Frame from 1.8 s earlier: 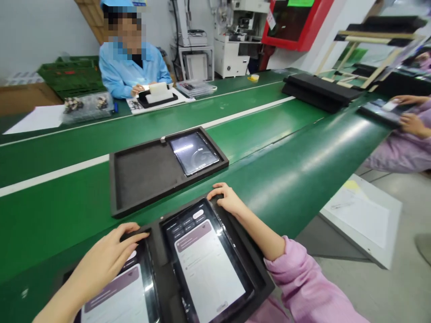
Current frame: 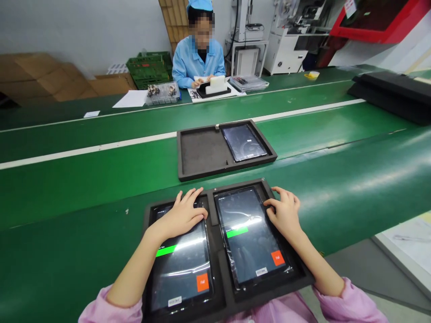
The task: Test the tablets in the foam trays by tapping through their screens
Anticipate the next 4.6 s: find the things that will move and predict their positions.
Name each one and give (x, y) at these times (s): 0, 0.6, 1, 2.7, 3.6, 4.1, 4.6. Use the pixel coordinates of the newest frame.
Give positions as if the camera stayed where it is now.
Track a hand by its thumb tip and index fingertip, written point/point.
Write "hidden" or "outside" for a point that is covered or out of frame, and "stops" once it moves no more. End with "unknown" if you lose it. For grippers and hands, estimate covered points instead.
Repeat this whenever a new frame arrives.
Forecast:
left hand: (202, 214)/(203, 220) (199, 210)/(201, 216) (196, 231)/(201, 217) unknown
right hand: (273, 208)/(265, 208) (272, 207)/(261, 201) (261, 226)/(253, 227) unknown

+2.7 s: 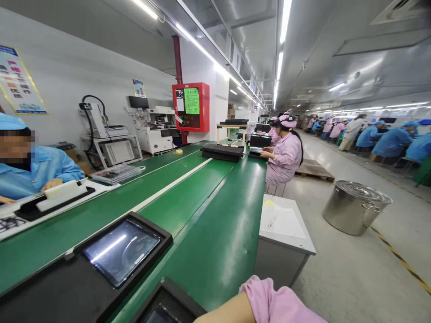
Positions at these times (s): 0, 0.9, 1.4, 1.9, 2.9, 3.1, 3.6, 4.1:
black foam tray with two tablets: (158, 312) (158, 312) (158, 312) (158, 312) (158, 312) (158, 312) outside outside

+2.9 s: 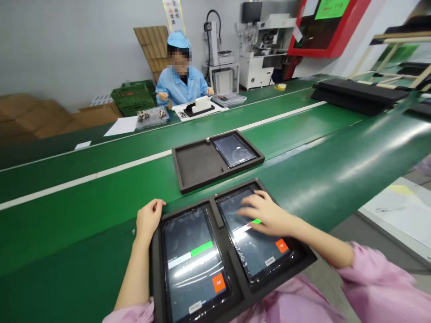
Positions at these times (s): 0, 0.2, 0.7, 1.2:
left hand: (161, 202)/(163, 206) (150, 215)/(151, 211) (161, 304)/(151, 285) (170, 305)/(154, 283)
right hand: (245, 219)/(240, 211) (260, 269)/(256, 260) (255, 274)/(248, 260) (276, 294)/(257, 273)

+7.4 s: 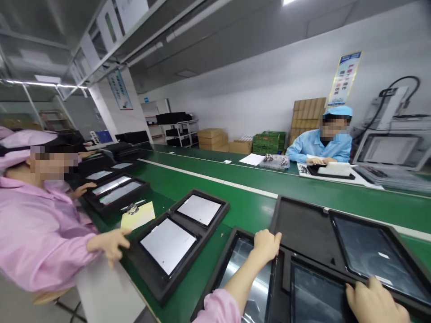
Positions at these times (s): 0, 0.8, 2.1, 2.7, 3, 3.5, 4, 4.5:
black foam tray with two tablets: (284, 292) (284, 300) (285, 303) (284, 301) (282, 301) (280, 286) (282, 273) (283, 276)
left hand: (279, 233)/(274, 250) (278, 235)/(276, 250) (278, 236)/(277, 250) (279, 235)/(277, 249) (278, 234)/(276, 250) (278, 225)/(274, 243) stops
right hand: (351, 287)/(357, 302) (352, 282)/(358, 300) (377, 307)/(367, 313) (386, 314)/(369, 319) (372, 299)/(363, 298) (375, 290)/(359, 283) (374, 293)/(362, 287) (371, 293)/(360, 284)

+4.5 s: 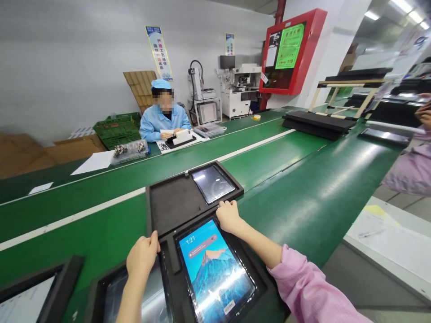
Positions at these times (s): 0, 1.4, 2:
right hand: (222, 220)/(218, 220) (214, 213)/(213, 217) (213, 216)/(213, 220)

